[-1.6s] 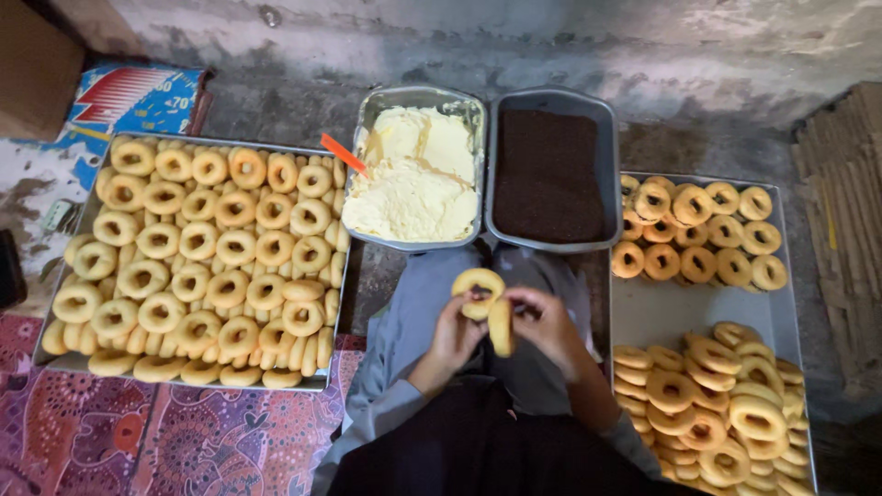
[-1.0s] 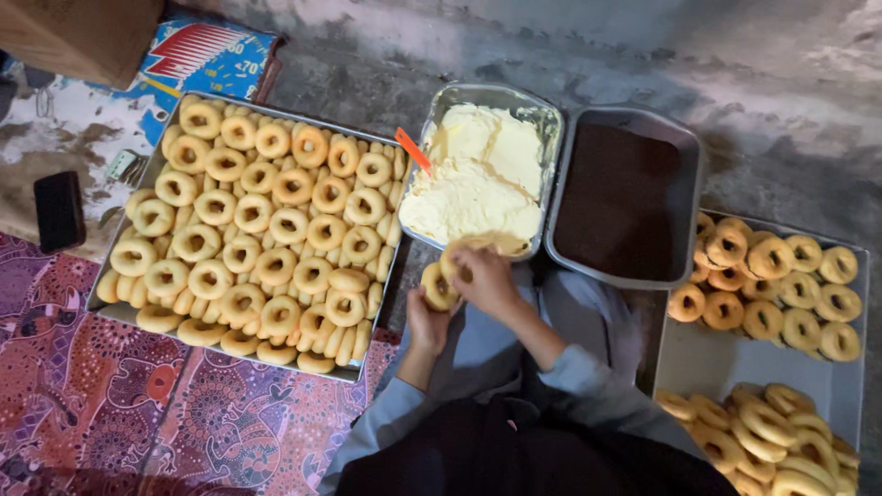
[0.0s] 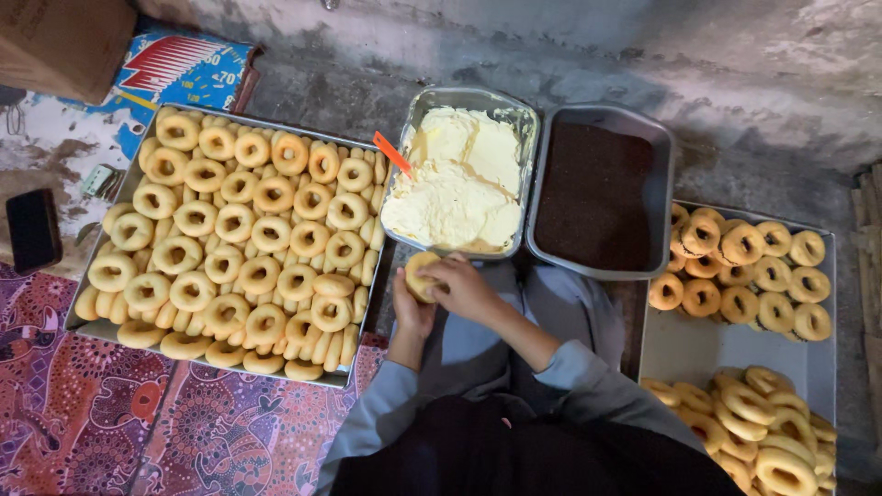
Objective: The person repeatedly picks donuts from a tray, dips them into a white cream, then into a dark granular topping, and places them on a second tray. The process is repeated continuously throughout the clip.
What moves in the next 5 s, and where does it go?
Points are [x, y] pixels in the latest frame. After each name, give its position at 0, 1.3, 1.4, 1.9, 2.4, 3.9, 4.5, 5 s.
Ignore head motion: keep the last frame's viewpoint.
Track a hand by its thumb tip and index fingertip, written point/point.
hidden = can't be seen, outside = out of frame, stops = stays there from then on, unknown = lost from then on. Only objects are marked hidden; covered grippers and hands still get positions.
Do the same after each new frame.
golden ring donut: [418, 285] [562, 238] [579, 224] [577, 228] [627, 256] hidden hidden hidden
golden ring donut: [426, 270] [596, 243] [610, 243] [610, 220] [632, 256] [663, 328] stops
golden ring donut: hidden hidden hidden hidden hidden [574, 324] [436, 296] [418, 284]
golden ring donut: hidden hidden hidden hidden hidden [604, 311] [452, 291] [437, 258]
left hand: [397, 271]/[422, 260] [560, 240]/[558, 242] [581, 236]/[576, 230] [561, 223]/[575, 220] [592, 244]/[597, 239] [555, 325]/[554, 305] [415, 284]/[440, 277] [395, 276]/[420, 265]
right hand: [434, 285]/[425, 271] [611, 244]/[611, 232] [636, 241]/[632, 231] [621, 237]/[629, 218] [656, 264]/[653, 257] [609, 317]/[597, 309] [454, 314]/[451, 292] [439, 280]/[434, 268]

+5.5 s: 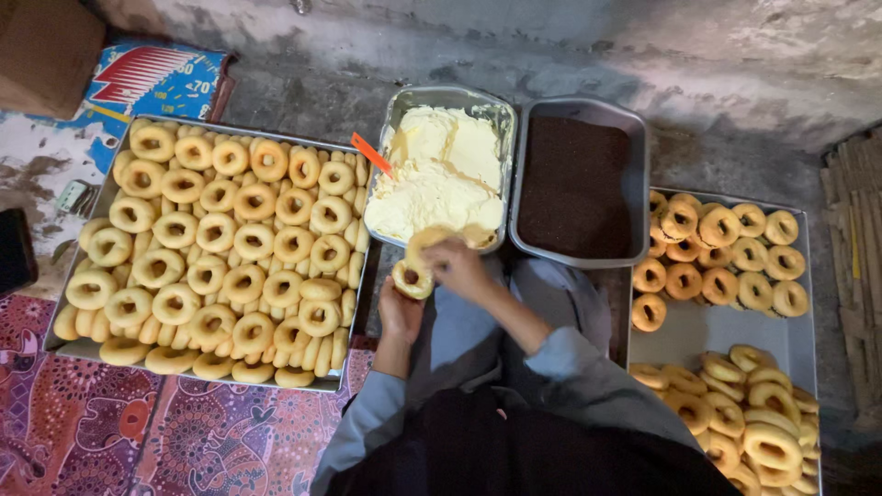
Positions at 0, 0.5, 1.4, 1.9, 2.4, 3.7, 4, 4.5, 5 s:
golden ring donut: [411, 278] [417, 279] [557, 214] [552, 208] [584, 213] hidden hidden hidden hidden
golden ring donut: [433, 248] [431, 248] [580, 229] [580, 221] [572, 212] [680, 316] stops
golden ring donut: hidden hidden hidden hidden hidden hidden hidden [785, 397] [609, 314]
left hand: [389, 278]/[408, 265] [389, 277]/[412, 262] [561, 226]/[550, 223] [536, 211]/[546, 210] [562, 217]/[573, 215] [558, 223]/[565, 213] [561, 230]/[567, 229] [560, 249]/[561, 250] [608, 312]/[604, 300]
right hand: [432, 269]/[426, 258] [436, 275]/[431, 261] [608, 221]/[606, 213] [608, 218]/[612, 202] [616, 215]/[622, 206] [760, 375]/[812, 383] [756, 416]/[807, 421] [754, 400]/[801, 419] [615, 320]/[613, 308]

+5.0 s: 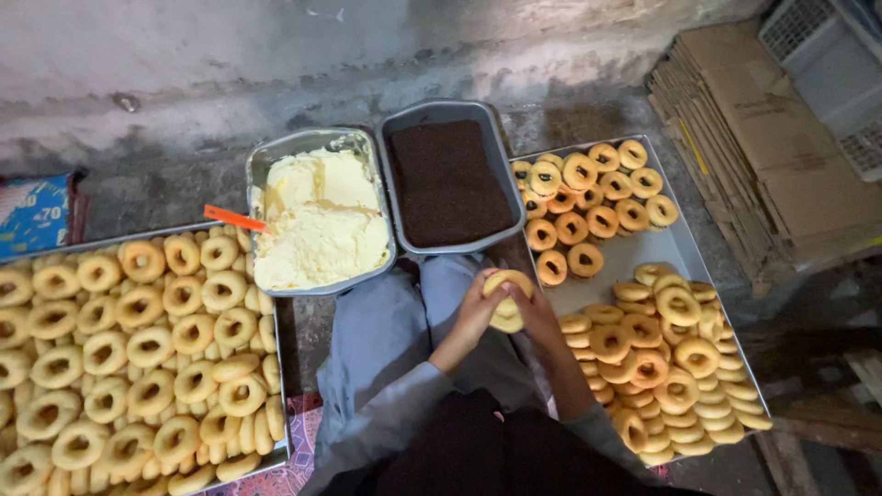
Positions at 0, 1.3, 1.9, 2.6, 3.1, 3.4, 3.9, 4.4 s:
golden ring donut: [506, 314] [311, 324] [315, 324] [322, 317] [322, 317] [328, 317] [384, 287] [444, 221]
golden ring donut: [509, 287] [313, 256] [306, 290] [328, 263] [312, 301] [323, 303] [406, 236] [488, 205]
left hand: [504, 285]/[499, 275] [286, 325]/[303, 315] [293, 324]/[306, 306] [301, 326]/[311, 305] [299, 319]/[316, 297] [313, 315]/[328, 294] [360, 291]/[377, 278] [446, 221]/[440, 215]
right hand: [515, 290]/[513, 280] [323, 276]/[305, 266] [314, 314]/[299, 304] [330, 280]/[315, 273] [327, 317]/[309, 305] [338, 322]/[321, 313] [409, 250]/[401, 236] [508, 203]/[500, 196]

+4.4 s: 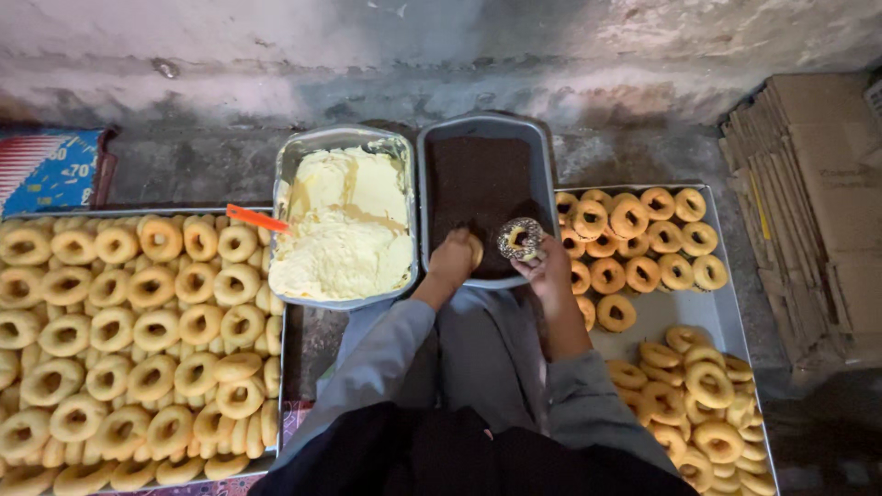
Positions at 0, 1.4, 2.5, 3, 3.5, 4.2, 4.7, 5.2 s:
golden ring donut: [521, 240] [673, 300] [646, 309] stops
golden ring donut: hidden hidden hidden hidden [568, 347] [376, 373] [324, 362] [317, 341]
golden ring donut: hidden hidden hidden hidden [596, 336] [383, 354] [328, 274] [325, 299]
left hand: [473, 251]/[468, 244] [420, 261]/[424, 252] [389, 283]/[396, 273] [392, 289]/[400, 278] [496, 331]/[512, 330] [350, 356]/[380, 350] [288, 360]/[316, 355] [287, 339]/[309, 322]
right hand: [544, 243]/[535, 232] [683, 297]/[693, 299] [681, 318]/[715, 311] [697, 378]/[717, 349] [595, 346]/[607, 326] [382, 392]/[384, 368] [327, 293]/[312, 282] [325, 324]/[314, 310]

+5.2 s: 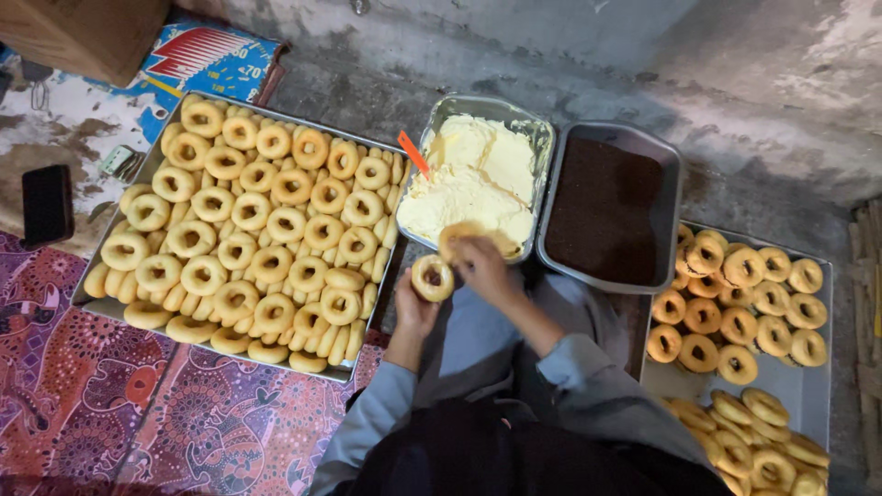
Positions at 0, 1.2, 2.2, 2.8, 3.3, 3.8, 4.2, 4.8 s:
golden ring donut: [431, 278] [494, 272] [598, 233] hidden hidden hidden hidden hidden
golden ring donut: [462, 241] [509, 250] [630, 224] [744, 312] [789, 369] [770, 369] stops
golden ring donut: hidden hidden hidden hidden hidden hidden [788, 403] [766, 365]
left hand: [407, 268]/[430, 259] [478, 263]/[497, 257] [585, 227]/[598, 226] [587, 233]/[597, 229] [516, 235]/[522, 242] [519, 243]/[522, 246] [515, 251]/[518, 251] [563, 282]/[567, 280]
right hand: [458, 263]/[455, 246] [518, 270]/[522, 253] [639, 238]/[647, 222] [766, 312]/[759, 307] [806, 353]/[807, 353] [787, 369]/[807, 391] [775, 380]/[808, 386] [774, 363]/[791, 365]

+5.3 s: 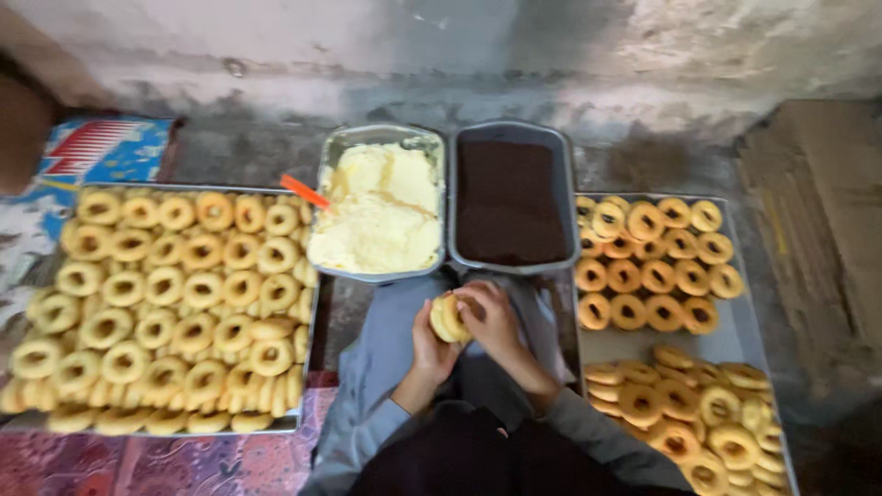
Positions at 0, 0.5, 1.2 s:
golden ring donut: [441, 320] [346, 328] [341, 312]
golden ring donut: [455, 317] [364, 324] [351, 272]
left hand: [426, 305]/[449, 297] [325, 324]/[339, 315] [315, 315]/[335, 299]
right hand: [461, 304]/[460, 292] [365, 327]/[366, 306] [352, 293]/[346, 280]

